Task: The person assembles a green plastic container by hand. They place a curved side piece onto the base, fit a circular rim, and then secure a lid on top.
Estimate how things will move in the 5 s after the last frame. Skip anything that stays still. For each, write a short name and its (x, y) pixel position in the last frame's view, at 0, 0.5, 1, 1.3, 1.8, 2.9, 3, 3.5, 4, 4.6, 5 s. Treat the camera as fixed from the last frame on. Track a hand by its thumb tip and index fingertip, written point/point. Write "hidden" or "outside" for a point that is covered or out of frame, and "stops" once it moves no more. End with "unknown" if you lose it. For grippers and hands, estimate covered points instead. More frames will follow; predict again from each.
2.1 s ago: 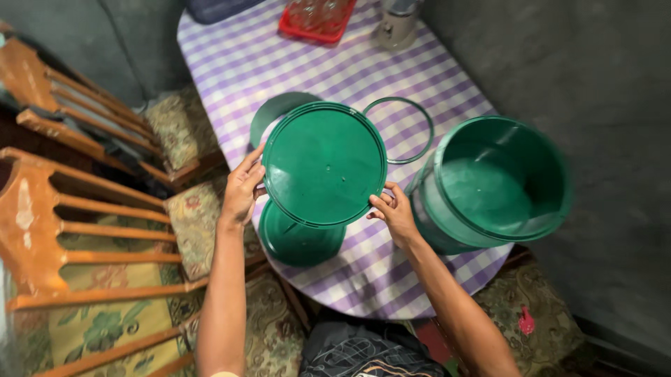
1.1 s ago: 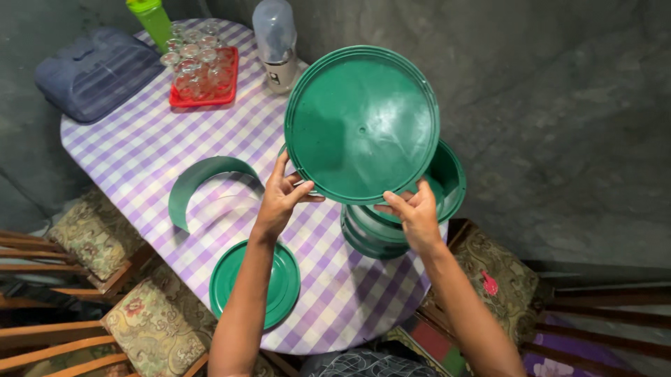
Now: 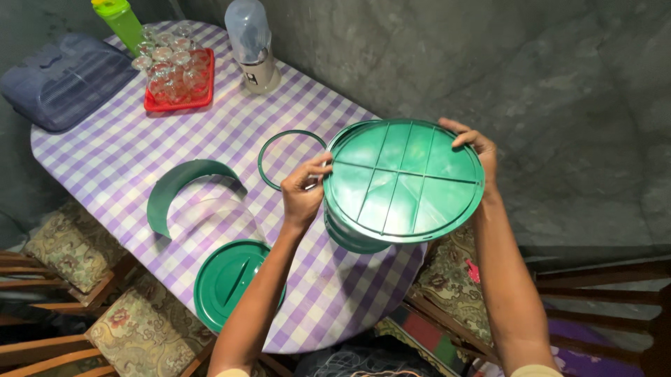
flat round green plastic divider plate: (405, 179) (406, 177) (408, 187) (406, 126) (391, 142) (388, 153) (390, 159) (405, 157) (409, 161) (383, 165) (387, 187)
left hand: (328, 175)/(329, 164) (331, 174)/(331, 152) (331, 171)/(333, 154) (323, 172)/(339, 177) (329, 173)/(334, 166) (323, 163)/(331, 150) (321, 148)/(332, 141) (297, 164)/(301, 154) (299, 180)/(307, 168) (314, 182)/(320, 168) (325, 198)/(326, 193)
right hand: (449, 144)/(453, 142) (460, 153)/(467, 139) (471, 160)/(470, 143) (467, 135)/(462, 136) (453, 133)/(446, 138) (445, 134)/(436, 126) (442, 137)/(435, 128) (456, 150)/(453, 145) (457, 159)/(456, 150) (439, 158)/(440, 143) (437, 162)/(440, 153)

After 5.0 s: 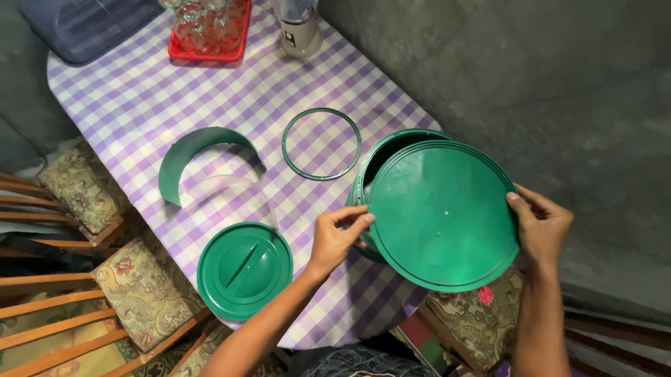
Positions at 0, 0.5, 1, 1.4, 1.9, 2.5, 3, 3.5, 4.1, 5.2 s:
flat round green plastic divider plate: (443, 215) (433, 198) (430, 198) (429, 199) (427, 198) (425, 198) (430, 199) stops
left hand: (369, 217)/(370, 208) (361, 200)/(360, 189) (360, 198)/(358, 187) (361, 197)/(358, 187) (362, 186)/(358, 177) (362, 184)/(359, 178) (371, 162)/(374, 152) (389, 145)/(394, 137) (362, 159)/(372, 147) (362, 192)/(364, 166)
right hand: (510, 196)/(515, 184) (499, 181)/(504, 170) (493, 181)/(498, 170) (490, 180)/(495, 169) (488, 180)/(495, 170) (487, 181)/(494, 171) (456, 139)/(458, 138) (438, 133)/(441, 135) stops

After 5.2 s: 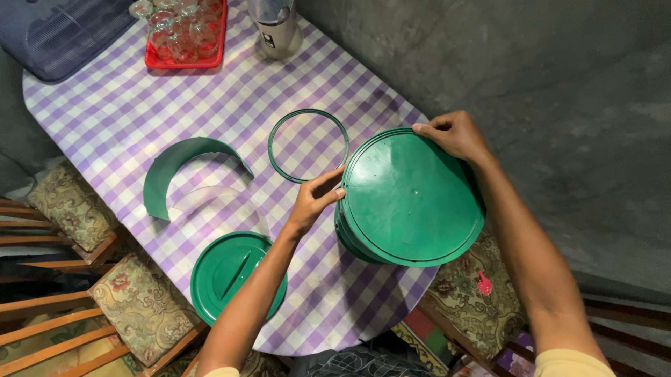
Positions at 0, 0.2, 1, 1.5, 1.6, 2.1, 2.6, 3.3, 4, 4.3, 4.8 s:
flat round green plastic divider plate: (413, 196) (412, 196) (411, 198) (409, 196) (408, 197) (410, 197) (434, 189) (417, 193) (411, 193) (417, 195) (410, 192)
left hand: (342, 194)/(343, 167) (339, 207)/(338, 183) (348, 181)/(340, 159) (348, 180)/(343, 158) (346, 179)/(341, 159) (342, 178)/(341, 156) (349, 186)/(359, 159) (344, 206)/(344, 189) (340, 205)/(338, 193) (346, 212)/(340, 198) (345, 218)/(335, 197)
right hand: (416, 129)/(424, 132) (417, 128)/(423, 132) (477, 171)/(470, 167) (476, 189)/(465, 191) (476, 188)/(465, 188) (475, 189)/(482, 180) (502, 172)/(498, 168) (483, 175)/(486, 167) (476, 180)/(481, 171) (480, 183)/(486, 175) (474, 181)/(482, 172)

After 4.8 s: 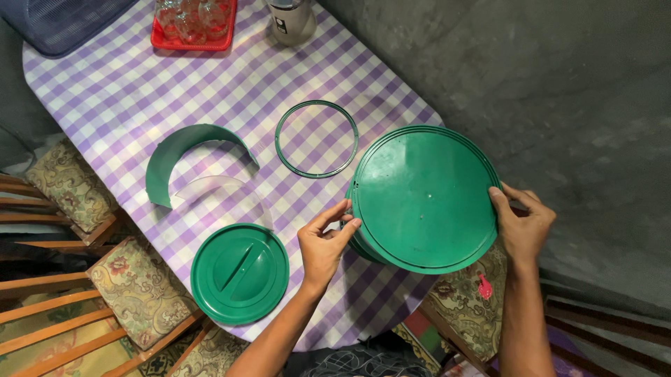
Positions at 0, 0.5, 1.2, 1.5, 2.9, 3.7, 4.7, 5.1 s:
left hand: (356, 222)/(346, 200) (356, 221)/(346, 199) (356, 185)/(352, 173) (356, 184)/(353, 174) (415, 122)/(410, 123) (430, 124)/(431, 123) (451, 128)/(443, 126) (452, 128)/(438, 122)
right hand: (494, 190)/(503, 180) (494, 189)/(502, 180) (492, 190)/(501, 181) (490, 190)/(500, 181) (442, 123)/(444, 130) (485, 157)/(475, 163) (500, 199)/(491, 186) (497, 198)/(491, 188)

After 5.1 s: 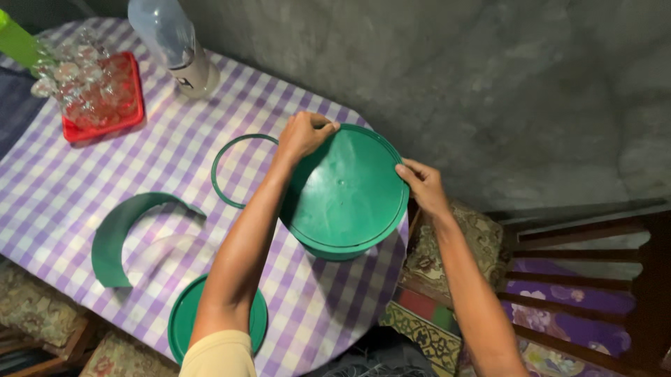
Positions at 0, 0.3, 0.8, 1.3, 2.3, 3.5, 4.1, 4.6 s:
left hand: (338, 127)/(329, 126) (304, 176)/(283, 166) (329, 248)/(336, 256) (332, 247)/(338, 252) (285, 209)/(282, 219) (269, 235)/(270, 241) (201, 331)/(187, 328) (102, 302)/(82, 304)
right hand: (401, 170)/(397, 163) (402, 197)/(406, 183) (372, 238)/(389, 210) (374, 239)/(388, 209) (404, 177)/(405, 181) (390, 151)/(397, 143) (233, 346)/(228, 334) (221, 320)/(218, 308)

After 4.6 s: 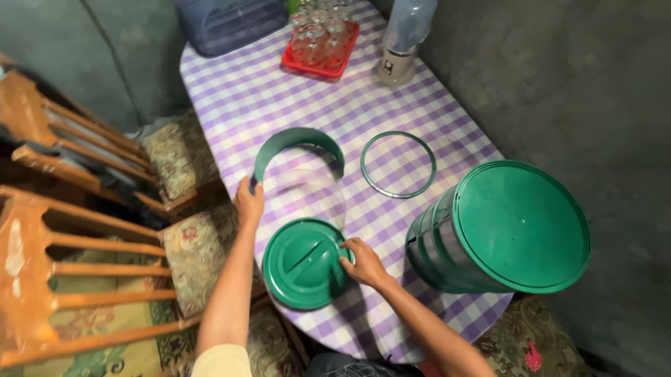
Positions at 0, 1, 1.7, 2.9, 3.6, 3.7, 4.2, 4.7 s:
curved green plastic side panel: (296, 137) (287, 86) (379, 30) (592, 145) (540, 137) (538, 138) (564, 163) (585, 167)
left hand: (261, 183)/(246, 175) (247, 127)/(244, 134) (309, 92)/(307, 100) (512, 202)/(510, 180) (486, 191)/(491, 179) (481, 183)/(486, 179) (508, 166)/(521, 152) (569, 236)/(596, 159)
right hand: (341, 259)/(342, 247) (351, 231)/(352, 228) (498, 173)/(507, 165) outside outside/(641, 194) outside/(640, 191) outside/(636, 192) outside

